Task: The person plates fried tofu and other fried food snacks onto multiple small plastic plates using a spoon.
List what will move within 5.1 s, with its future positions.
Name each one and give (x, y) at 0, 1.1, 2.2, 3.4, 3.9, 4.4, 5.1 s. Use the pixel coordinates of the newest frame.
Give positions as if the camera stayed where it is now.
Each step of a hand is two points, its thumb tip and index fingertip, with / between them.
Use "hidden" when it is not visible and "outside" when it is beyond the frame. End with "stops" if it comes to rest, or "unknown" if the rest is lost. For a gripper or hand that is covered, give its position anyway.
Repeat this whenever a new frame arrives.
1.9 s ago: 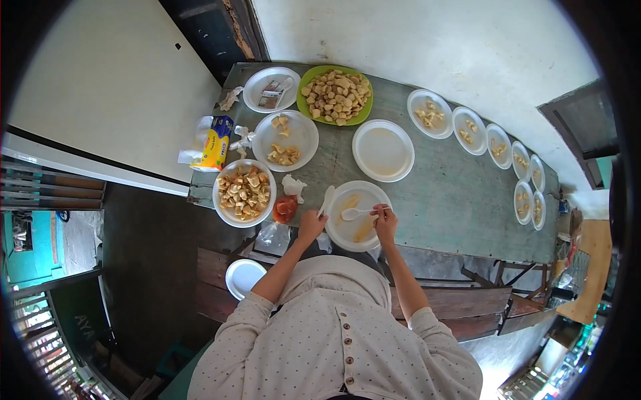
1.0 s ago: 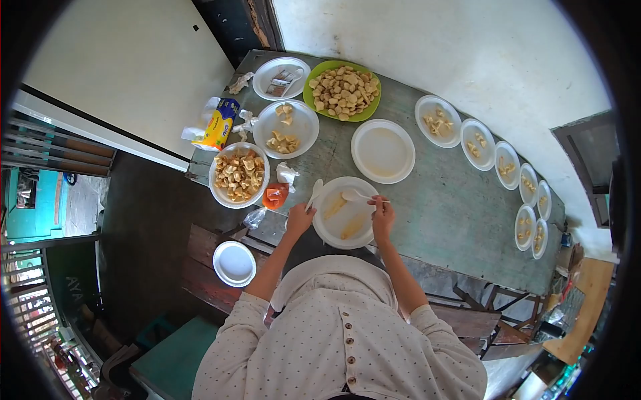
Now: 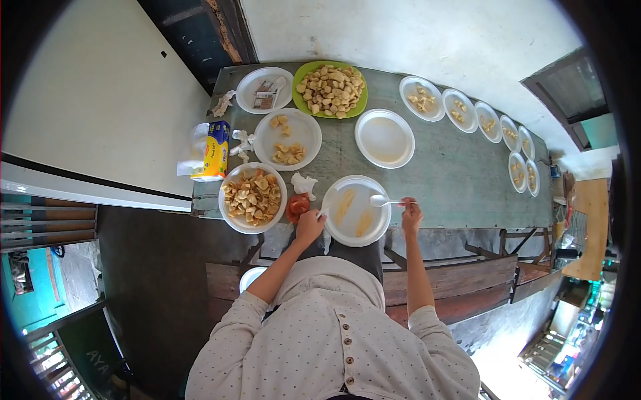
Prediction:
white plastic spoon: (387, 202) (381, 181) (266, 195) (311, 186) (378, 193) (378, 200) (344, 188)
white plastic spoon: (325, 203) (334, 204) (252, 212) (270, 207) (288, 206) (286, 210) (277, 212)
fried tofu piece: hidden hidden hidden (299, 182) (367, 186) (356, 191) (356, 191)
left hand: (326, 216)/(320, 216) (332, 215)/(326, 212) (252, 228)/(251, 221) (266, 226)/(265, 218) (281, 224)/(281, 217) (278, 229)/(279, 224) (270, 230)/(269, 224)
right hand: (407, 200)/(402, 201) (408, 191)/(402, 189) (281, 200)/(277, 198) (338, 186)/(328, 186) (400, 200)/(394, 197) (398, 203)/(392, 201) (365, 194)/(359, 192)

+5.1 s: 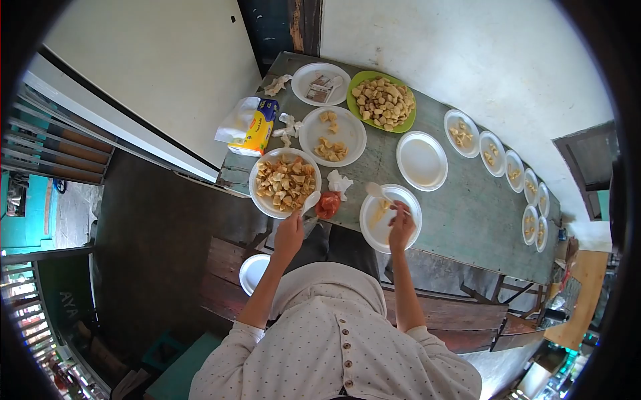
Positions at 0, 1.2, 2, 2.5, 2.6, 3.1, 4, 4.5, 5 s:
white plastic spoon: (382, 196) (324, 172) (381, 199) (397, 216) (398, 215) (389, 217) (393, 207) (339, 190) (321, 180)
white plastic spoon: (311, 202) (288, 197) (306, 200) (312, 201) (310, 202) (303, 205) (301, 203) (288, 197) (279, 199)
fried tofu piece: hidden (309, 172) (370, 193) (375, 213) stops
left hand: (299, 217)/(299, 212) (281, 213)/(280, 207) (297, 214)/(297, 207) (301, 216)/(301, 209) (300, 218)/(299, 211) (294, 221)/(294, 213) (292, 219)/(292, 212) (280, 213)/(280, 207) (272, 216)/(272, 211)
right hand: (400, 206)/(394, 203) (345, 167)/(337, 170) (409, 204)/(400, 202) (416, 222)/(409, 221) (414, 222)/(408, 220) (405, 223)/(401, 221) (411, 215)/(406, 211) (356, 192)/(352, 192) (337, 177)/(330, 178)

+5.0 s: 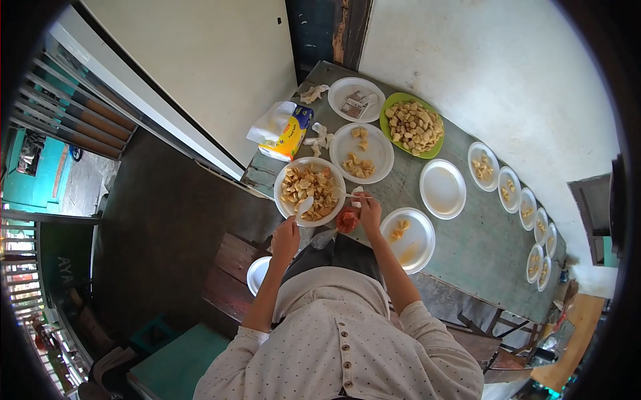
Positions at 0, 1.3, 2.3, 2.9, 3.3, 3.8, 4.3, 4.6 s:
white plastic spoon: (347, 195) (341, 202) (406, 250) (407, 248) (403, 245) (413, 252) (412, 235) (360, 194)
white plastic spoon: (303, 207) (314, 208) (333, 205) (337, 214) (341, 214) (344, 213) (330, 207) (311, 198)
left hand: (295, 223)/(295, 218) (306, 221)/(305, 216) (322, 220)/(322, 212) (325, 229)/(326, 222) (329, 229)/(329, 222) (332, 228)/(333, 220) (319, 221)/(319, 215) (302, 214)/(301, 210)
right hand: (362, 194)/(355, 194) (355, 204)/(350, 204) (428, 255)/(420, 254) (427, 258)/(419, 256) (418, 258)/(413, 254) (428, 261)/(421, 258) (424, 244)/(418, 241) (374, 202)/(371, 196)

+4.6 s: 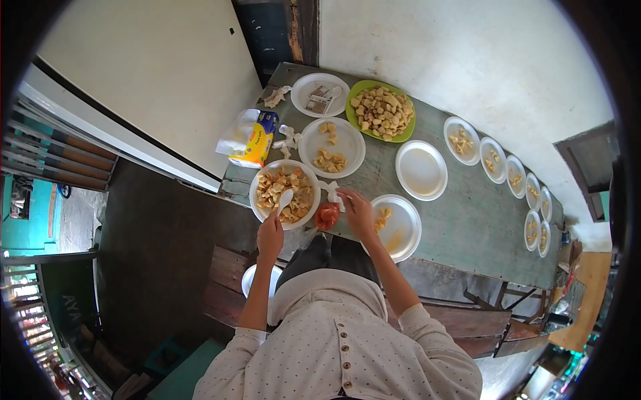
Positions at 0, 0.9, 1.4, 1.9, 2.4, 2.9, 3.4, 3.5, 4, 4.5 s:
white plastic spoon: (330, 189) (303, 171) (309, 181) (317, 180) (402, 229) (425, 234) (407, 223) (402, 216) (311, 193) (309, 194)
white plastic spoon: (284, 201) (268, 191) (271, 192) (273, 193) (297, 198) (316, 202) (293, 205) (283, 203) (262, 207) (265, 210)
fried tofu piece: hidden hidden hidden (305, 183) (394, 223) (402, 225) stops
left hand: (278, 218)/(277, 214) (263, 207)/(262, 203) unknown
right hand: (346, 195)/(342, 190) (317, 175)/(316, 172) (324, 170)/(318, 176) (342, 172)/(333, 175) (425, 228)/(416, 228) (436, 242)/(431, 239) (423, 231)/(419, 228) (413, 222)/(408, 219) (322, 195)/(321, 194) (325, 188)/(317, 191)

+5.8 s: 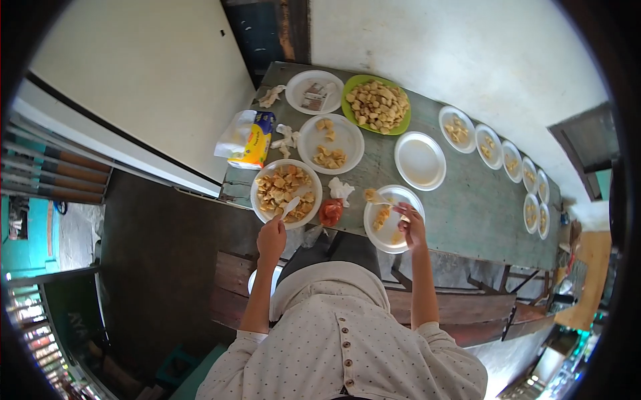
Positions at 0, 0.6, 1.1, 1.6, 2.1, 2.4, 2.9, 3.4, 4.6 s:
white plastic spoon: (382, 202) (418, 239) (416, 228) (313, 176) (296, 165) (297, 167) (318, 174) (411, 230) (408, 239)
white plastic spoon: (290, 207) (311, 204) (302, 207) (277, 203) (271, 210) (272, 209) (268, 202) (298, 184) (313, 201)
fried tofu piece: (371, 195) (410, 231) (403, 228) (403, 228) hidden hidden hidden hidden hidden
fried tofu piece: hidden hidden hidden hidden hidden hidden (299, 176) (398, 226) (394, 239)
left hand: (282, 222)/(281, 217) (303, 217)/(303, 210) (292, 221)/(292, 216) (269, 219)/(269, 214) (262, 225)/(263, 221) (263, 223)/(263, 218) (261, 218)/(260, 212) (289, 200)/(288, 193) (304, 216)/(303, 210)
right hand: (409, 206)/(399, 205) (435, 247)/(429, 244) (431, 233)/(426, 232) (327, 179)/(323, 175) (300, 156)/(297, 158) (303, 154)/(297, 160) (339, 163)/(331, 167) (434, 226)/(425, 228) (425, 243)/(420, 243)

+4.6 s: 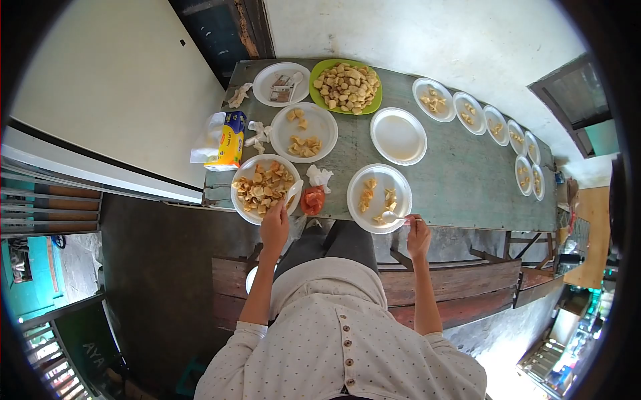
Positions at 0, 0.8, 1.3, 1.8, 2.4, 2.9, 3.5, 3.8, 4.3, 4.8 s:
white plastic plate: (380, 198) (380, 198) (380, 198) (380, 198) (380, 198) (382, 203) (455, 194) (493, 180) (510, 165) (513, 165)
white plastic spoon: (396, 217) (404, 211) (408, 209) (304, 173) (288, 170) (288, 170) hidden hidden hidden hidden
white plastic spoon: (292, 192) (292, 192) (290, 191) (279, 184) (261, 173) (261, 173) (261, 173) hidden hidden hidden
left hand: (284, 208)/(282, 202) (283, 208)/(282, 201) (282, 208)/(281, 201) (277, 206)/(273, 195) (261, 195)/(255, 182) (341, 187)/(344, 176) (407, 191)/(409, 184) (452, 186)/(454, 179) (465, 193)/(465, 188) (405, 188)/(403, 181)
right hand: (413, 218)/(408, 219) (421, 215)/(416, 214) (424, 211)/(419, 210) (320, 181)/(316, 176) (403, 214)/(412, 202) (405, 224)/(406, 223) (466, 218)/(465, 218) (495, 204)/(494, 205) (506, 186)/(505, 189) (471, 191)/(471, 187)

